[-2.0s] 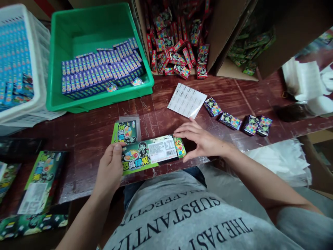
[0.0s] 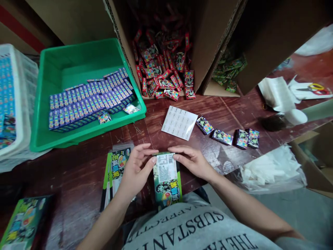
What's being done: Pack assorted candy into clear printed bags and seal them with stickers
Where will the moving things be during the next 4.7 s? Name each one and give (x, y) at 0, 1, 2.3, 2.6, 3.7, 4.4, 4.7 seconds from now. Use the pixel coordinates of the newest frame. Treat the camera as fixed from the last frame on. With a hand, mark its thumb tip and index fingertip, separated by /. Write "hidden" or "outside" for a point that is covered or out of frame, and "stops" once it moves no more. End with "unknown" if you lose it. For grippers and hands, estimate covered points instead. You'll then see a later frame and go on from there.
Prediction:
clear printed candy bag: (167, 179) (171, 173) (175, 169) (176, 167) hidden (104, 221) (66, 243)
left hand: (157, 158)/(154, 151) (171, 144)/(170, 146) (175, 140)/(174, 142) (176, 140)/(175, 142) unknown
right hand: (175, 159)/(170, 150) (181, 114)/(184, 113) (179, 110)/(173, 100) (179, 118)/(174, 103) (174, 159)/(171, 137) (94, 208)/(104, 186) (30, 234)/(50, 216)

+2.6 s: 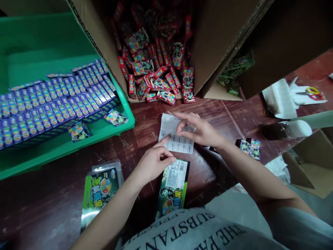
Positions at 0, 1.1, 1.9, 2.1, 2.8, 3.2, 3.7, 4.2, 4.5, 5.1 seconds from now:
clear printed candy bag: (173, 186) hidden outside outside outside stops
clear printed candy bag: (103, 194) (103, 194) (103, 194) (103, 194) (103, 194) (111, 204) (108, 228) (123, 212) (122, 221) (127, 228)
right hand: (180, 135)/(173, 116) (176, 207)/(173, 176) outside/(78, 244) outside (107, 196)/(104, 177) (109, 196)/(104, 175) (101, 240)/(105, 231) (110, 223)/(113, 207) (119, 233)/(122, 193) (105, 222)/(104, 209)

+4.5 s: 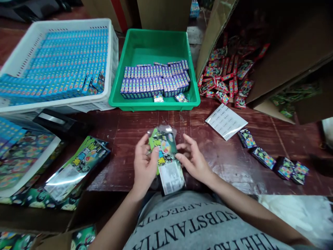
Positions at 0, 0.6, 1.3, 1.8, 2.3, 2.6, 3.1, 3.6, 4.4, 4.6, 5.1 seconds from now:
clear printed candy bag: (168, 161) (169, 168) (168, 165) (164, 158) (167, 154) stops
blue candy box: hidden hidden hidden hidden hidden (126, 101) (188, 145) (190, 140) (190, 140) (190, 140) (191, 143)
purple candy box: (158, 99) (158, 99) (158, 99) (158, 99) (156, 101) (189, 118) (206, 137) stops
red candy box: hidden hidden hidden hidden hidden hidden hidden (235, 87) (230, 148) (233, 150) (227, 156)
left hand: (158, 148)/(146, 135) (157, 152)/(156, 145) (157, 139)/(157, 142) (147, 128)/(150, 131) unknown
right hand: (176, 159)/(181, 139) (174, 146)/(171, 141) (165, 138)/(167, 140) (165, 102)/(155, 102) (159, 100)/(149, 101) (188, 122)/(190, 109) (252, 131)/(260, 118) (278, 102)/(284, 104) (238, 177)/(245, 165) (243, 176)/(245, 151) (218, 174)/(221, 141)

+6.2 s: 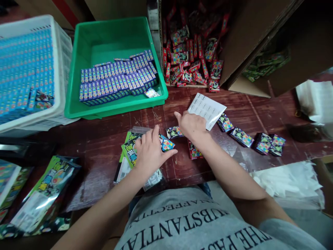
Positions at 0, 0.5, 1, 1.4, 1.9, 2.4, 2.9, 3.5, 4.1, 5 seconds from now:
clear printed candy bag: (143, 163) (145, 163) (123, 184) (129, 180) (136, 172) (147, 170) (156, 166) (159, 165) (159, 163) (162, 159)
blue candy box: (166, 143) (156, 148) (153, 152) (156, 169) (163, 159) (168, 164) hidden hidden hidden hidden
purple candy box: (175, 132) (170, 140) (160, 145) (167, 164) (174, 157) (176, 162) (178, 159) hidden hidden hidden
red candy box: (195, 150) (195, 150) (195, 150) (195, 150) (195, 150) (195, 150) (195, 150) (193, 162) (191, 147) (188, 150)
green candy box: hidden (204, 152) (204, 152) (204, 152) (204, 152) (204, 152) (204, 152) (208, 162) (206, 149) (199, 154)
left hand: (171, 149)/(156, 124) (140, 179)/(161, 167) (127, 198)/(127, 172) (136, 191)/(132, 167) (147, 180)/(142, 159) (156, 180)/(156, 157) (164, 176)/(163, 154) (169, 176)/(170, 151) (171, 171)/(169, 148) (174, 167)/(173, 145)
right hand: (176, 114)/(185, 120) (172, 148)/(164, 130) (164, 159)/(139, 145) (163, 177)/(148, 159) (167, 169)/(158, 150) (180, 175)/(168, 152) (180, 178)/(168, 150) (201, 172)/(190, 156) (197, 161)/(189, 144) (199, 167)/(188, 144)

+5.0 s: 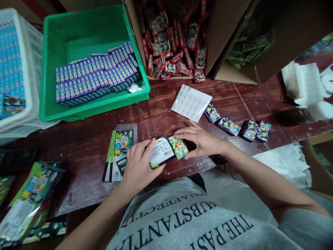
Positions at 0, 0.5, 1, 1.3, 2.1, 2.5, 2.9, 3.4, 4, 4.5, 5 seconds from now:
clear printed candy bag: (150, 156) (155, 147) (171, 162) (172, 161) (177, 151) (178, 148) (175, 145) (175, 145) (174, 145) (172, 144) (171, 160)
white sticker sheet: (191, 103) (191, 103) (191, 103) (191, 103) (191, 103) (187, 104) (185, 117) (183, 127) (183, 128) (184, 124) (184, 124)
green candy box: (178, 147) (171, 134) hidden hidden hidden hidden hidden hidden hidden hidden hidden
left hand: (161, 162)/(157, 140) (166, 155)/(153, 129) (168, 152)/(161, 135) (160, 140)/(165, 138) (172, 136)/(173, 136) (174, 132)/(173, 134) (170, 130)/(171, 131) (171, 130)/(171, 132) (172, 130)/(171, 131) (165, 134)/(167, 131) (171, 148)/(168, 138)
right hand: (185, 160)/(172, 138) (178, 153)/(168, 123) (179, 142)/(175, 136) (180, 143)/(181, 134) (184, 133)/(184, 136) (182, 88)/(187, 85) (172, 101)/(175, 104) (172, 111)/(170, 106) (172, 112)/(172, 113) (173, 131)/(162, 112) (171, 144)/(162, 119)

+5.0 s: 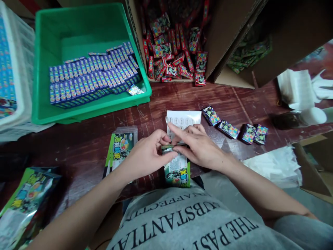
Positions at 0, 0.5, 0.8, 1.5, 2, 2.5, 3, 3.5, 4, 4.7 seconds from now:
clear printed candy bag: (176, 166) (132, 160) (115, 182) (112, 207) (100, 223) (1, 223) outside stops
clear printed candy bag: (121, 149) (121, 149) (121, 149) (121, 149) (121, 149) (121, 149) (122, 160) (114, 171) (125, 166) (126, 153)
left hand: (175, 154)/(171, 143) (101, 170)/(91, 158) (87, 202)/(76, 194) (105, 189)/(107, 179) (98, 200)/(92, 188) (42, 230)/outside (122, 172)/(94, 154) (109, 172)/(112, 153) (124, 166)/(126, 155) (107, 153)/(110, 147)
right hand: (175, 149)/(166, 125) (179, 145)/(180, 147) (141, 156)/(149, 155) (83, 175)/(100, 171) (99, 197)/(96, 194) outside/(9, 194) (121, 140)/(120, 139) (115, 156)/(109, 141) (122, 157)/(116, 145) (142, 159)/(141, 149)

